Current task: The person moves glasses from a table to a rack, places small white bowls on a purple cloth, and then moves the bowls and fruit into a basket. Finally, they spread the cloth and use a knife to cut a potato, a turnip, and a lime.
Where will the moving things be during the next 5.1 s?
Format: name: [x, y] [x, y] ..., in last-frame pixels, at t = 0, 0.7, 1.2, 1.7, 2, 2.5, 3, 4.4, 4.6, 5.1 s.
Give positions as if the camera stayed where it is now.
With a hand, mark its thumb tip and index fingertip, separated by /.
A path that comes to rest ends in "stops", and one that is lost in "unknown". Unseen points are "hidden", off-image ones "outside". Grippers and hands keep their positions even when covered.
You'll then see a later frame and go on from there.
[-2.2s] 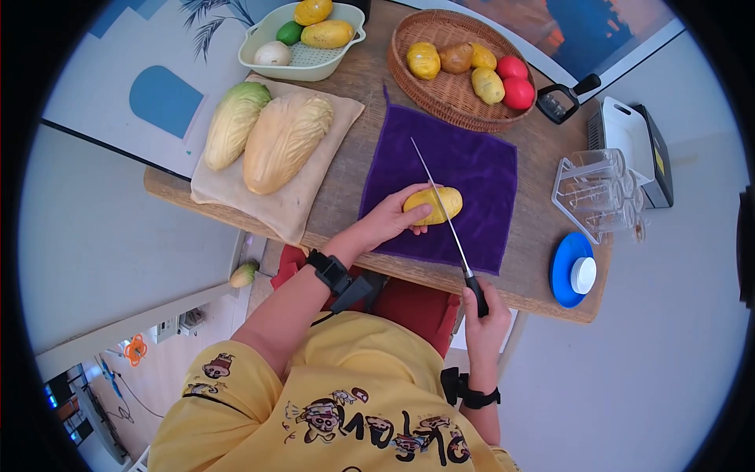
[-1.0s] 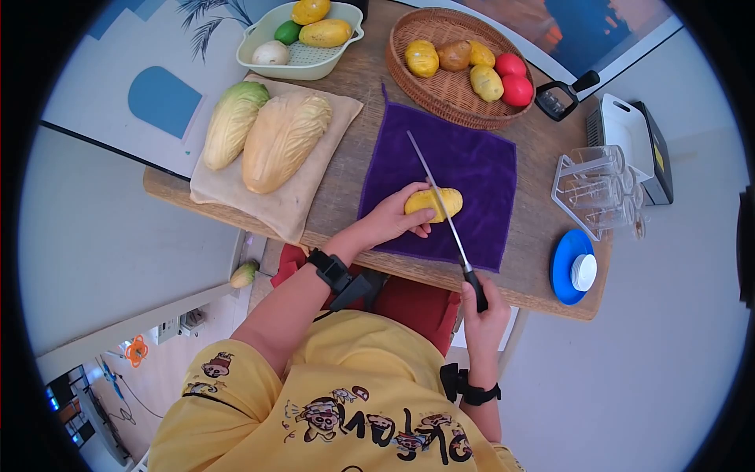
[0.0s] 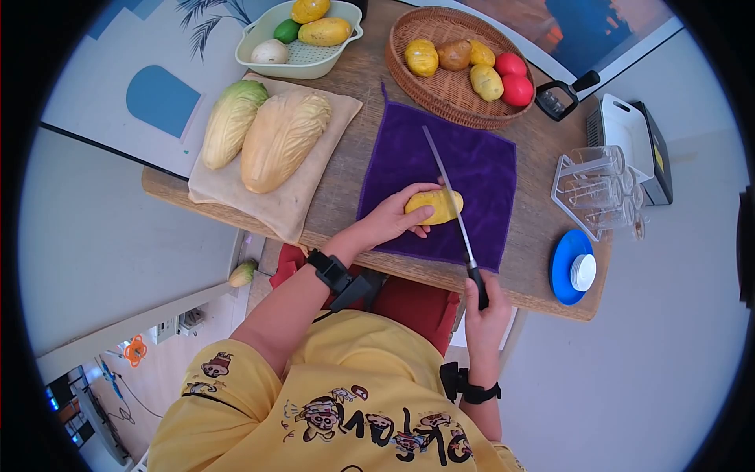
black-handled kitchen knife: [460, 221] [451, 221] [465, 220] [474, 220] [446, 226] [464, 226] [455, 232] [454, 228] [464, 224] [457, 227]

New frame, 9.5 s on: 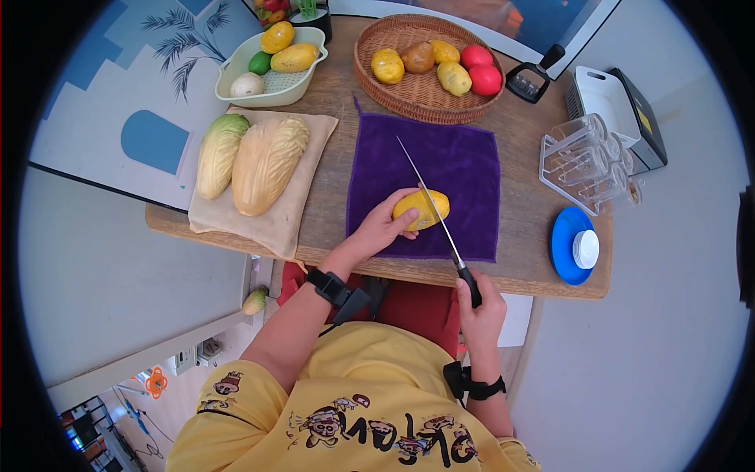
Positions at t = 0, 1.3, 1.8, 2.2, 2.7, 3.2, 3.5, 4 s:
black-handled kitchen knife: [442, 223] [440, 225] [434, 228] [446, 221] [459, 219] [463, 218] [459, 213] [428, 224]
pale yellow potato: [421, 210] [421, 209] [423, 209] [423, 210] [421, 206] [408, 203] [409, 191] [406, 195]
left hand: [417, 207]/[422, 192] [421, 211]/[422, 194] [421, 215]/[423, 195] [420, 211]/[423, 193] [417, 204]/[423, 187] [408, 200]/[413, 180] stops
right hand: [458, 279]/[468, 274] [455, 282]/[464, 277] [453, 284]/[461, 278] [463, 277]/[472, 272] [472, 277]/[480, 274] [473, 280]/[481, 275] [472, 274]/[479, 270] [451, 280]/[460, 275]

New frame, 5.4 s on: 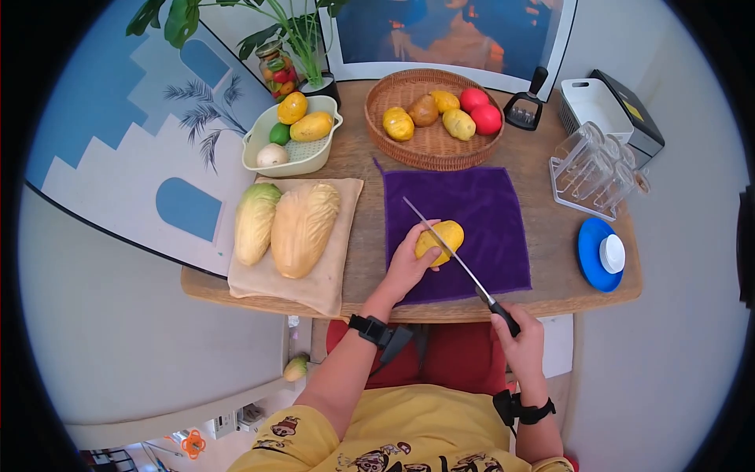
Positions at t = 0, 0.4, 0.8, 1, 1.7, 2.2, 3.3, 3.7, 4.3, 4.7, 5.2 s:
black-handled kitchen knife: [462, 264] [499, 244] [498, 241] [497, 240] [502, 240] [508, 241] [509, 238] [509, 236] [510, 234] [509, 235] [501, 235]
pale yellow potato: [440, 242] [436, 238] [425, 220] [408, 149] [411, 133] stops
golden-yellow potato: [291, 107] [291, 107] [291, 107] [291, 107] [291, 107] [295, 103] [391, 124] [453, 237] [443, 239] [444, 238] [455, 246]
left hand: [442, 247]/[438, 221] [448, 257]/[437, 219] [442, 238]/[428, 202] [431, 168]/[411, 138] [370, 105]/[357, 80] [307, 117]/[283, 94] [388, 96]/[394, 98] [465, 249]/[448, 210] [447, 241]/[432, 218] [441, 235]/[437, 219] [460, 252]/[451, 228]
right hand: [494, 314]/[499, 310] [517, 272]/[506, 280] [517, 279]/[507, 283] [515, 285]/[507, 286] [519, 284]/[510, 285] [521, 281]/[512, 284] [521, 281]/[512, 281] [520, 280]/[511, 280] [521, 277]/[511, 279] [521, 276]/[510, 279] [513, 289]/[517, 285]

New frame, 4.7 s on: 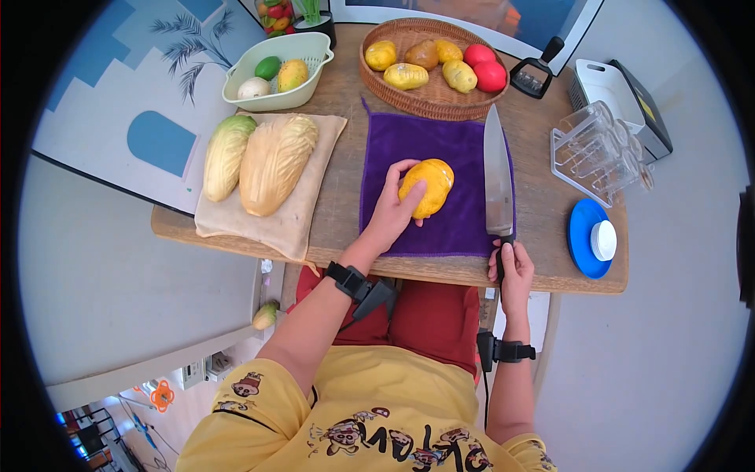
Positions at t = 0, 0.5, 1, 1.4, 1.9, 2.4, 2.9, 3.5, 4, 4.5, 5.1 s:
black-handled kitchen knife: [499, 196] [491, 194] [452, 220] [487, 207] [459, 224] [473, 215] [478, 211] [471, 215] [472, 217] [488, 212] [454, 226]
golden-yellow potato: [427, 188] [438, 197] [436, 197] [439, 201] stops
left hand: [424, 183]/[422, 166] [443, 204]/[436, 178] stops
right hand: [506, 243]/[494, 244] [496, 255]/[501, 252] [475, 279]/[484, 272] [496, 265]/[504, 260] [481, 284]/[489, 278] [485, 278]/[494, 272] [489, 275]/[498, 269] [483, 281]/[491, 275] [484, 282]/[492, 278] [494, 276]/[503, 272] [476, 288]/[486, 281]

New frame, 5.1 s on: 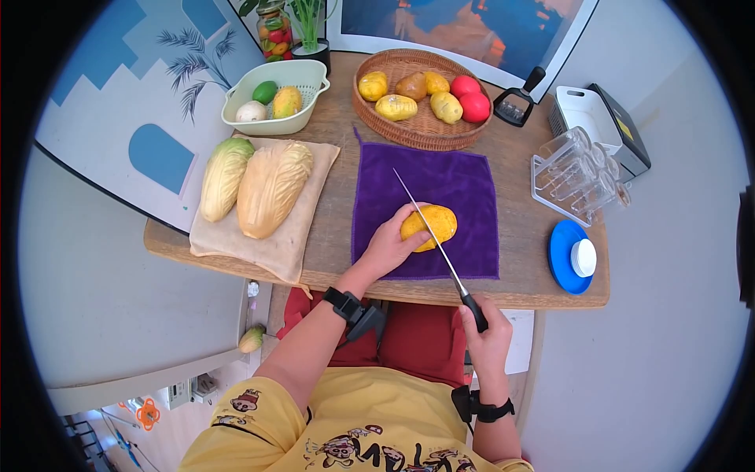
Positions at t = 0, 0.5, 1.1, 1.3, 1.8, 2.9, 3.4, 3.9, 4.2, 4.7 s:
black-handled kitchen knife: [441, 250] [469, 238] [456, 245] [464, 240] [451, 247] [460, 246] [461, 245] [462, 245] [454, 248] [460, 248]
right hand: [463, 307]/[472, 301] [480, 296]/[489, 292] [471, 305]/[480, 300] [477, 301]/[485, 296] [469, 305]/[478, 299] stops

